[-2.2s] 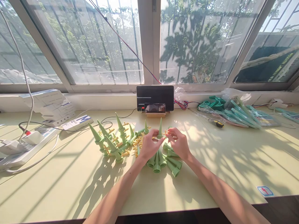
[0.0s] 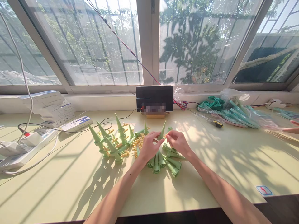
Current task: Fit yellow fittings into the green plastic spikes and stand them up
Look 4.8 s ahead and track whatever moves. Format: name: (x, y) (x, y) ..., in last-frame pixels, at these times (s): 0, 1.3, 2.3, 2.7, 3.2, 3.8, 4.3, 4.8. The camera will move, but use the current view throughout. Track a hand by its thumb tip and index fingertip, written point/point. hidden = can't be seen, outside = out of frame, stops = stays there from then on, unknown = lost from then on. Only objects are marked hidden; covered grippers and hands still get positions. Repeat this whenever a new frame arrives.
left hand: (164, 139)/(164, 134) (164, 139)/(164, 134) (163, 139)/(164, 137) (164, 138)/(165, 133) (164, 139)/(164, 137) (164, 139)/(164, 136) (164, 139)/(165, 132) (165, 139)/(164, 141)

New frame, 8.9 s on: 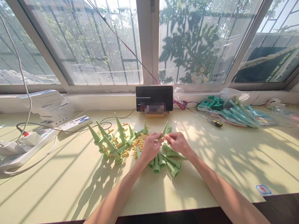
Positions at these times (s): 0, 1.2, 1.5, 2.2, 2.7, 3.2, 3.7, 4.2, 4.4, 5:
green plastic spike: (164, 131) (164, 132) (164, 132) (158, 139) hidden hidden hidden hidden hidden hidden
left hand: (164, 138)/(166, 134) (161, 139)/(163, 146) (162, 138)/(164, 144) (161, 139)/(160, 139) (161, 136)/(159, 142) (165, 140)/(161, 149) (165, 141)/(161, 149) (164, 141)/(161, 149) (165, 141)/(164, 145) (164, 140)/(164, 145)
right hand: (166, 136)/(169, 144) (163, 139)/(169, 145) (161, 139)/(165, 145) (172, 130)/(172, 135) (170, 135)/(168, 136) (170, 141)/(171, 143) (171, 143)/(171, 143) (170, 139)/(169, 140) (168, 135)/(168, 135) (165, 134)/(165, 136)

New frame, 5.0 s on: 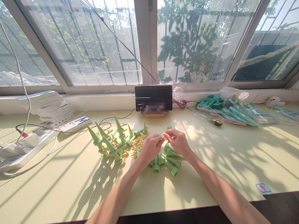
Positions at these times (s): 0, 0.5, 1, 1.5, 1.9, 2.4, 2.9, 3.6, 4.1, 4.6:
green plastic spike: hidden hidden hidden (158, 141) (155, 137) (157, 133) (158, 132) (159, 132) stops
left hand: (163, 139)/(164, 145) (160, 135)/(161, 141) (159, 135)/(159, 138) (160, 141)/(158, 140) (158, 135)/(156, 134) (160, 136)/(158, 133) (162, 137)/(159, 133) (161, 136)/(161, 134) stops
right hand: (165, 134)/(165, 136) (164, 136)/(162, 136) (166, 134)/(165, 135) (167, 133)/(166, 133) (166, 135)/(165, 135) (165, 137)/(164, 136) (165, 136)/(164, 137) (165, 134)/(165, 139) (165, 134)/(167, 142) (166, 132)/(168, 143)

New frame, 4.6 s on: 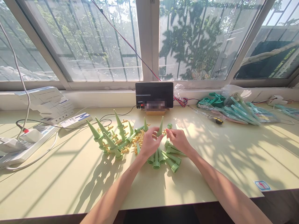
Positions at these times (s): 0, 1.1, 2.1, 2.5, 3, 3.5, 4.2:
right hand: (166, 129)/(168, 140) (164, 133)/(164, 134) (165, 133)/(165, 134) (164, 134)/(164, 136) (166, 132)/(167, 141) (165, 134)/(165, 137) (164, 134)/(164, 136)

